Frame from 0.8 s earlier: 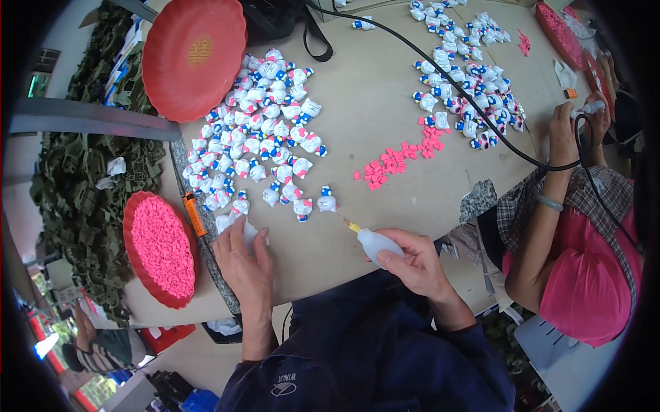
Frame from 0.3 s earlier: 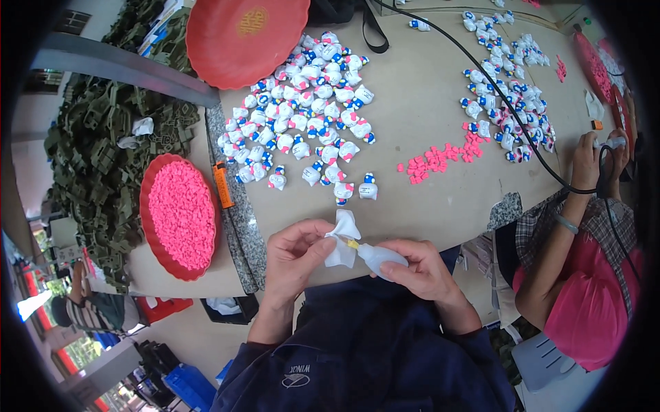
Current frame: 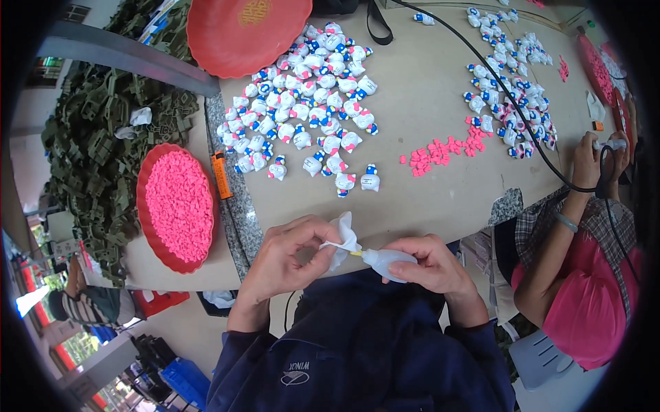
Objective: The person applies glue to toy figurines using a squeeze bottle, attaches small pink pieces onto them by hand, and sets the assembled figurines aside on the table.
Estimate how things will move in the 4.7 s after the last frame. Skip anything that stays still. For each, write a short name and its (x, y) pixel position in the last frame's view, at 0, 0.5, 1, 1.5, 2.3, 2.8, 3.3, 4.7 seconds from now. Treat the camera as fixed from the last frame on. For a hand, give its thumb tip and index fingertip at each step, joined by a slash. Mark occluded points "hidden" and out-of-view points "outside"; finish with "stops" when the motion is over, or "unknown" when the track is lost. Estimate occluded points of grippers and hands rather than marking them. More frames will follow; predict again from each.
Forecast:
glue squeeze bottle with yellow nozzle: (388, 263) (414, 254) (429, 240) (443, 234) (441, 234) (444, 232) (440, 224) (435, 240)
white tissue: (339, 241) (262, 205) (268, 194) stops
white and blue figurine: hidden hidden hidden hidden hidden (434, 107) (372, 153) (374, 210)
left hand: (326, 248)/(335, 237) (261, 221)/(259, 210) (351, 168)/(346, 149) (359, 151)/(375, 124) (477, 108)/(492, 92) (433, 117)/(438, 98) (369, 168)/(367, 142) (371, 221)/(374, 198)
right hand: (390, 269)/(375, 258) (418, 258)/(402, 247) (439, 248)/(421, 229) (450, 242)/(435, 223) (452, 242)/(434, 219) (452, 242)/(438, 218) (438, 235)/(430, 212) (417, 246)/(429, 222)

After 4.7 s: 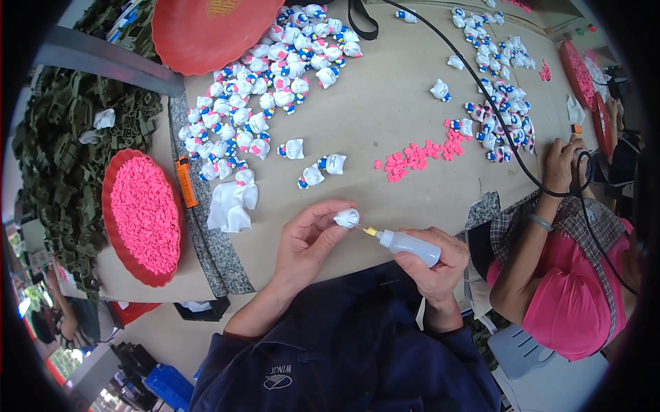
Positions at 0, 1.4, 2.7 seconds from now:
glue squeeze bottle with yellow nozzle: (411, 247) (353, 203) (353, 203)
white and blue figurine: (346, 217) (339, 237) (360, 246)
left hand: (344, 229)/(347, 205) (337, 248)/(339, 224) (354, 254)/(362, 235)
right hand: (394, 255)/(405, 230) (413, 182)/(414, 172) (373, 248)/(374, 240)

